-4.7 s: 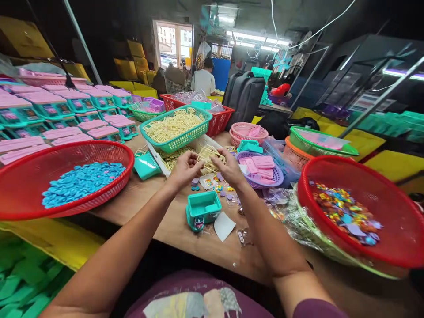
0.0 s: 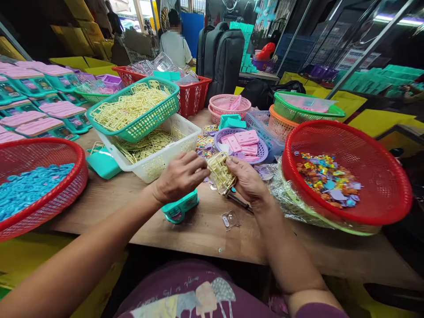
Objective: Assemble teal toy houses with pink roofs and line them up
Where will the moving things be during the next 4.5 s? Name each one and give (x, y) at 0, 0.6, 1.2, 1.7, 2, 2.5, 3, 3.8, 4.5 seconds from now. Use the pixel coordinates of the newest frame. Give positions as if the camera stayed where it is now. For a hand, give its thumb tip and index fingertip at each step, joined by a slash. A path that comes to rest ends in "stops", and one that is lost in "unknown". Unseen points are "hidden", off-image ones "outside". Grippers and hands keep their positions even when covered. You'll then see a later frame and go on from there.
teal toy house body: (180, 208) (180, 208) (180, 208) (178, 203) (184, 204) (182, 198) (186, 191) (182, 179) (180, 211)
bunch of pale yellow plastic frames: (221, 172) (207, 198) (212, 164) (200, 173) (193, 178) (182, 186) (187, 183) hidden hidden
pink toy roof: hidden hidden hidden hidden hidden hidden (248, 148) (184, 200) (185, 194)
left hand: (204, 176)/(207, 176) (203, 179)/(202, 174) (214, 173)/(204, 177) (166, 186)/(169, 178) (176, 189)/(178, 180) (179, 183)/(180, 176) (184, 179)/(184, 177) (177, 175)/(183, 175) (175, 177)/(187, 180)
right hand: (227, 160)/(221, 162) (210, 200)/(206, 198) (219, 159)/(212, 159) (177, 192)/(174, 189) (181, 193)/(179, 188) (182, 188)/(179, 170) (248, 154)/(244, 151) (185, 215)/(177, 179) (187, 213)/(177, 178)

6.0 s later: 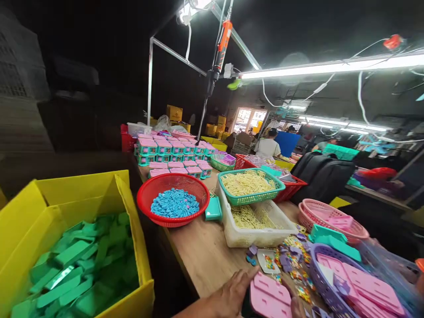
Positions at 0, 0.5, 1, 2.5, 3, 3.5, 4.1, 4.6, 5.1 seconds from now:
pink toy roof: (270, 298) (260, 289) hidden hidden hidden hidden hidden hidden hidden
teal toy house with pink roof: (194, 172) (194, 172) (194, 172) hidden (174, 162) stops
left hand: outside/(255, 270) outside/(255, 275) (165, 189)/(174, 182) (159, 173)/(158, 162) (159, 168)/(144, 157) (158, 170)/(148, 160) (149, 164)/(145, 162) stops

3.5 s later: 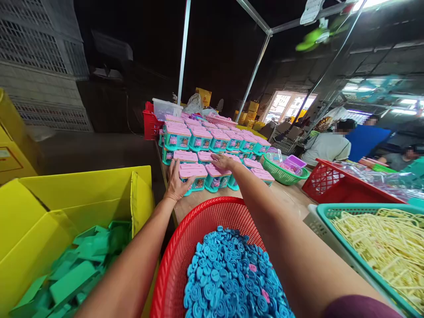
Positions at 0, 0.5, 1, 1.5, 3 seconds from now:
teal toy house with pink roof: (192, 176) (193, 177) (211, 184) (202, 180) (199, 176)
teal toy house with pink roof: (216, 177) (234, 191) (234, 191) (234, 191) (233, 181)
left hand: (194, 177)/(179, 158) (181, 167)/(174, 160) (178, 166)/(174, 162) (179, 167)/(176, 162) (198, 179)/(188, 162)
right hand: (210, 164)/(207, 159) (194, 183)/(193, 163) (204, 183)/(214, 163) (194, 185)/(207, 181) (224, 177)/(232, 166)

